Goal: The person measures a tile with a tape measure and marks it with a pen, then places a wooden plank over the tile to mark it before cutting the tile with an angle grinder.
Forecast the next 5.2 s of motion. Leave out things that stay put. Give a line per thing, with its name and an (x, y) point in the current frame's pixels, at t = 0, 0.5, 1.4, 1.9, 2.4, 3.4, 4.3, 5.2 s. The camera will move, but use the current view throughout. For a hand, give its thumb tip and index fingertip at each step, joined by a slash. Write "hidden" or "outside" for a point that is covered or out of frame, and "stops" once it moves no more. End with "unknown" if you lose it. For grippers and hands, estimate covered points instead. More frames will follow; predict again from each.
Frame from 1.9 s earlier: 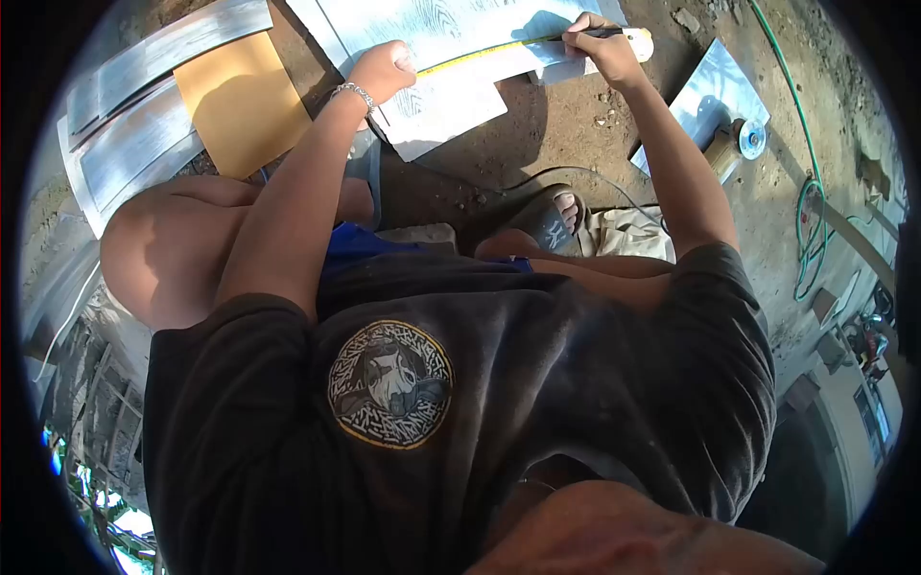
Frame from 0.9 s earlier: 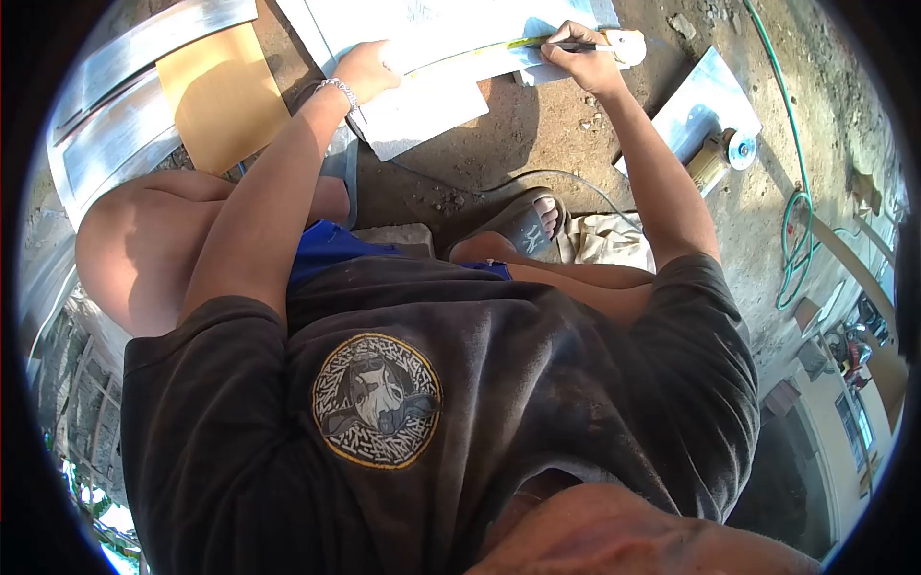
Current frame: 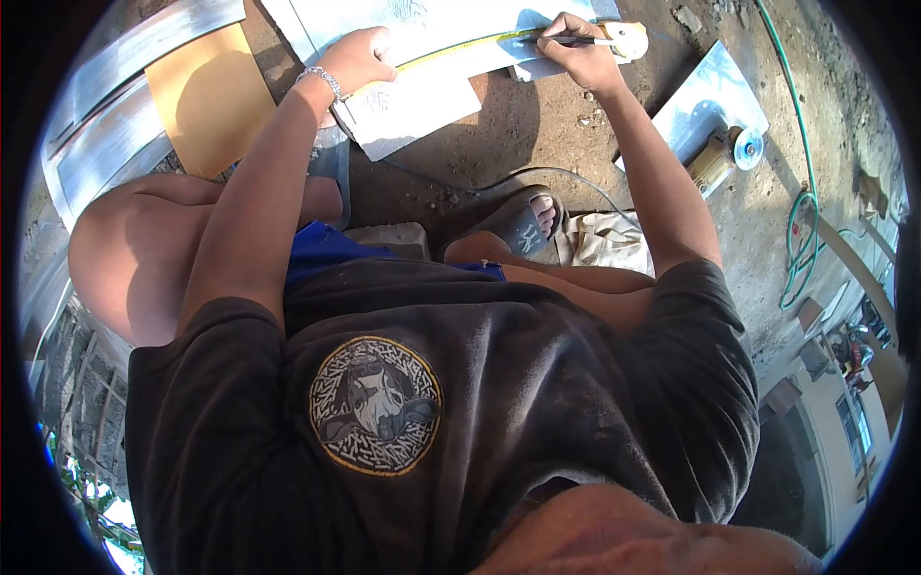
black pen with white end: (576, 40) (580, 40) (565, 33) (567, 36) (573, 40) (568, 39) (567, 40) outside
left hand: (389, 73)/(383, 58) (474, 43)/(468, 34) (470, 34)/(461, 28) (472, 34)/(463, 30) (484, 45)/(477, 37) stops
right hand: (539, 40)/(544, 41) (544, 38)/(551, 39) (527, 35)/(538, 36) (531, 37)/(539, 35) (542, 44)/(547, 44) (536, 41)/(541, 39) (537, 42)/(542, 42) (619, 42)/(633, 8)

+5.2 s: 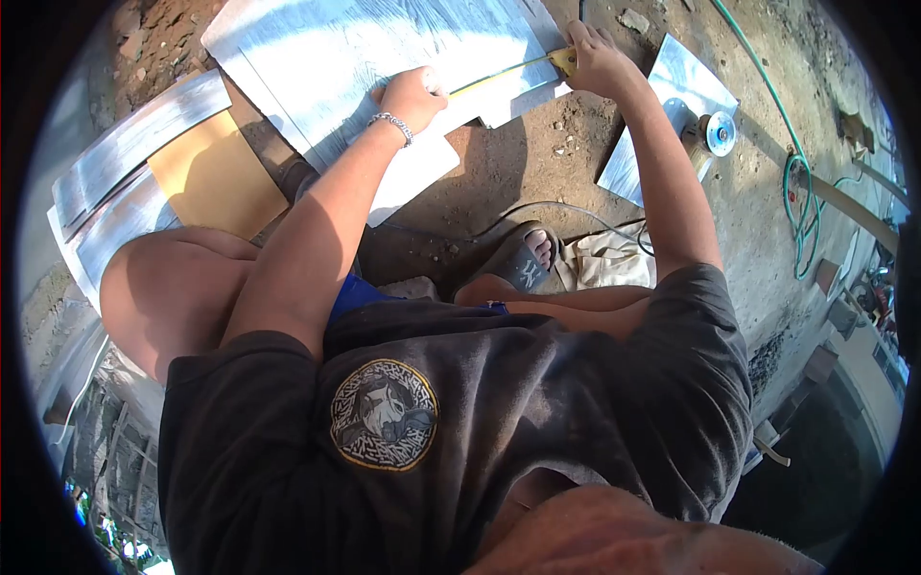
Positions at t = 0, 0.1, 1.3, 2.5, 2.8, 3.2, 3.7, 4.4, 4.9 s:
yellow tape measure: (564, 62) (553, 40) outside outside outside outside outside outside outside
black pen with white end: (581, 11) outside outside outside outside outside outside outside outside
left hand: (446, 98)/(439, 95) (422, 72)/(412, 73) (306, 3)/outside (312, 1)/outside stops
right hand: (570, 68)/(573, 31) (564, 54)/(564, 17) outside outside outside outside outside outside outside

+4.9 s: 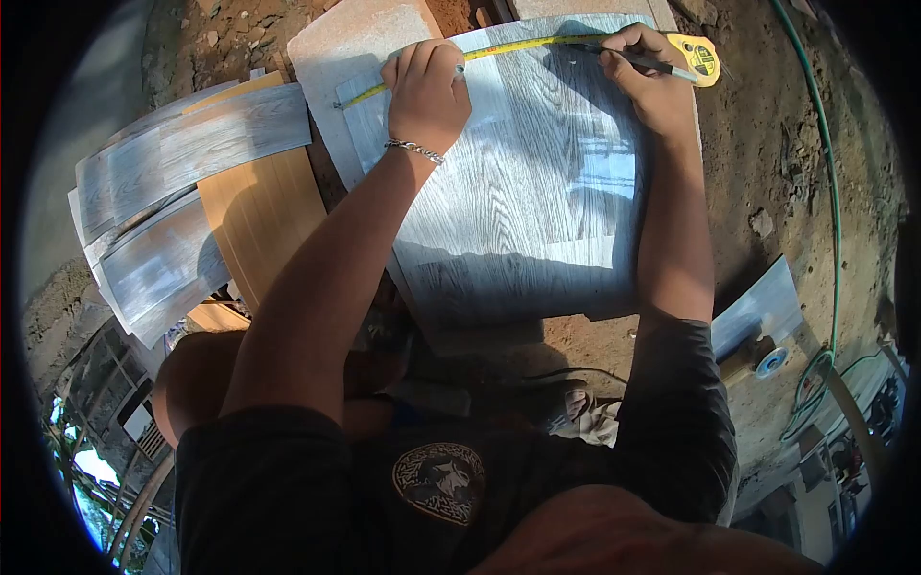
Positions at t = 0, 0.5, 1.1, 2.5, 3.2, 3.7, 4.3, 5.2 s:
yellow tape measure: (696, 59) (697, 60) (696, 60) (699, 61) (699, 60) (698, 60) (697, 60) (716, 61)
black pen with white end: (643, 60) (630, 58) (626, 55) (638, 60) (641, 62) (639, 63) (641, 63) (684, 88)
left hand: (452, 72)/(460, 60) (454, 74)/(460, 60) (470, 67)/(461, 61) (468, 67)/(459, 60) (468, 67)/(460, 58) (455, 75)/(461, 60) (455, 69)/(461, 63) (469, 68)/(454, 58)
right hand: (607, 53)/(609, 51) (597, 54)/(602, 54) (591, 51)/(596, 53) (604, 57)/(610, 60) (607, 62)/(614, 66) (608, 63)/(614, 67) (609, 58)/(616, 63) (697, 54)/(675, 72)

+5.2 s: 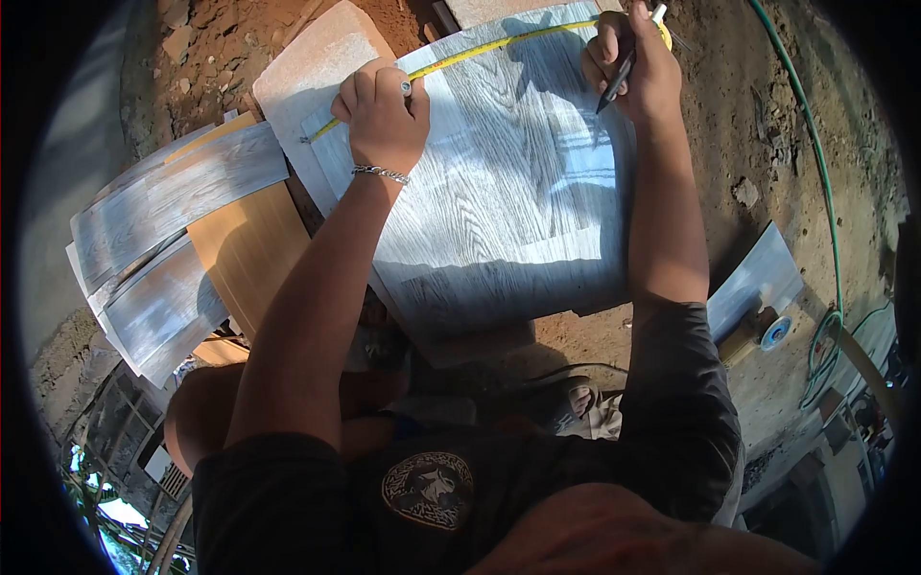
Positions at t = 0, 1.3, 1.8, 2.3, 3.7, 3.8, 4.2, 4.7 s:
yellow tape measure: (658, 32) hidden hidden (660, 269) (701, 302) stops
black pen with white end: (626, 66) hidden hidden hidden (723, 268) (724, 266) stops

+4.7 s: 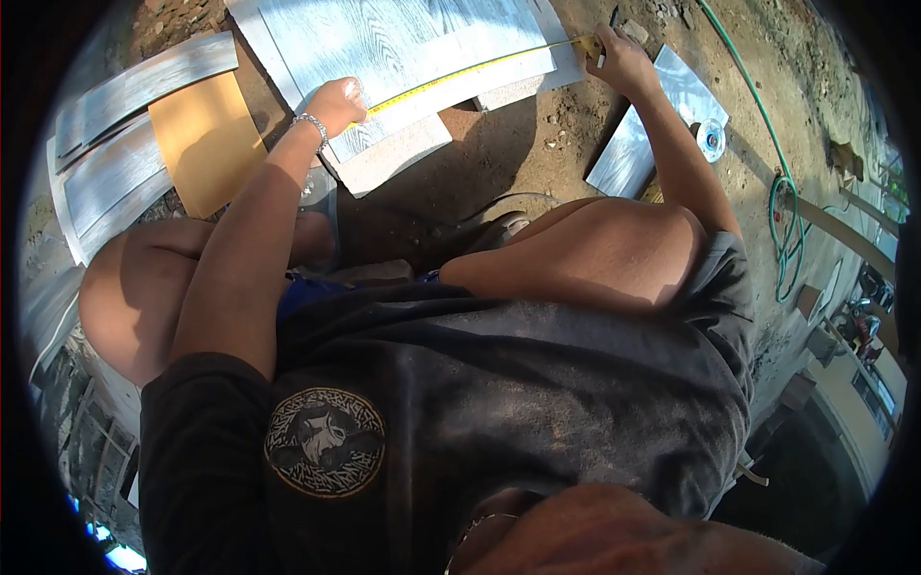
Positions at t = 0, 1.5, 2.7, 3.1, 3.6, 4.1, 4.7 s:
yellow tape measure: (587, 47) (584, 79) (503, 199) stops
black pen with white end: (607, 37) (610, 62) (315, 1) (351, 51) (471, 34) outside outside
tan wooden plank: (207, 141) (207, 141) (207, 141) (207, 141) (207, 141) (186, 123) (100, 352)
left hand: (363, 117)/(355, 106) (372, 113)/(356, 95) (241, 20)/outside (297, 60)/(313, 59) unknown
right hand: (589, 64)/(598, 39) (589, 93)/(603, 65) (309, 61)/(400, 48) (378, 81)/(442, 80) (404, 19)/(421, 0) (487, 30)/(527, 37) (450, 34)/(474, 19)

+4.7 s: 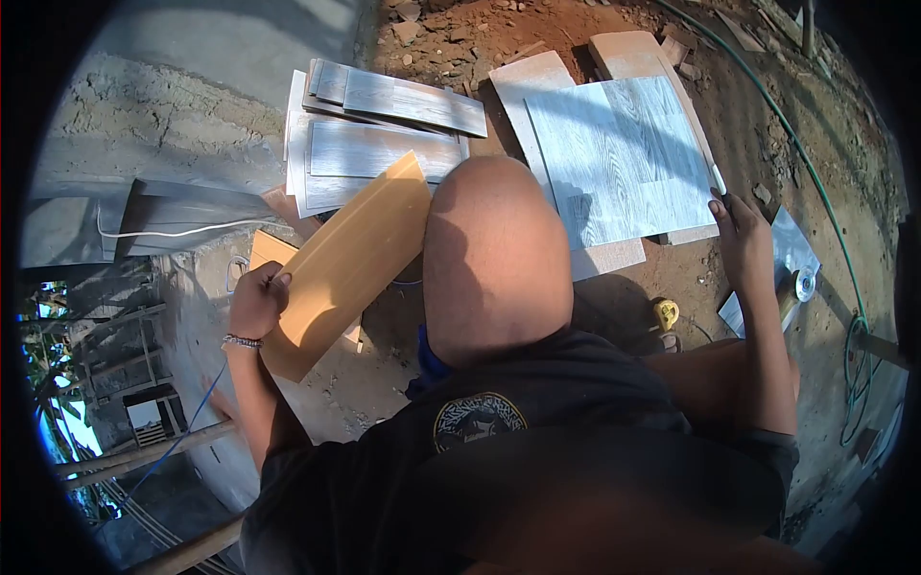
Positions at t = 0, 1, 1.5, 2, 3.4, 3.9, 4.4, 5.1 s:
black pen with white end: (719, 184) (808, 218) (809, 211) (784, 231) (679, 242) (681, 245) (678, 248) (702, 252)
tan wooden plank: (345, 264) (704, 18) (675, 1) (617, 125) (611, 158) (618, 156) (616, 157) (604, 100)
left hand: (287, 276)/(283, 289) (624, 5)/(625, 13) outside (522, 86)/(537, 82) (552, 77)/(539, 74) (562, 77)/(551, 77) (560, 75)/(547, 78) outside/(507, 2)
right hand: (718, 203)/(721, 196) (816, 179)/(808, 160) (810, 172)/(798, 165) (780, 207)/(765, 216) (667, 229)/(658, 242) (671, 232)/(659, 243) (672, 235)/(661, 243) (692, 255)/(691, 266)

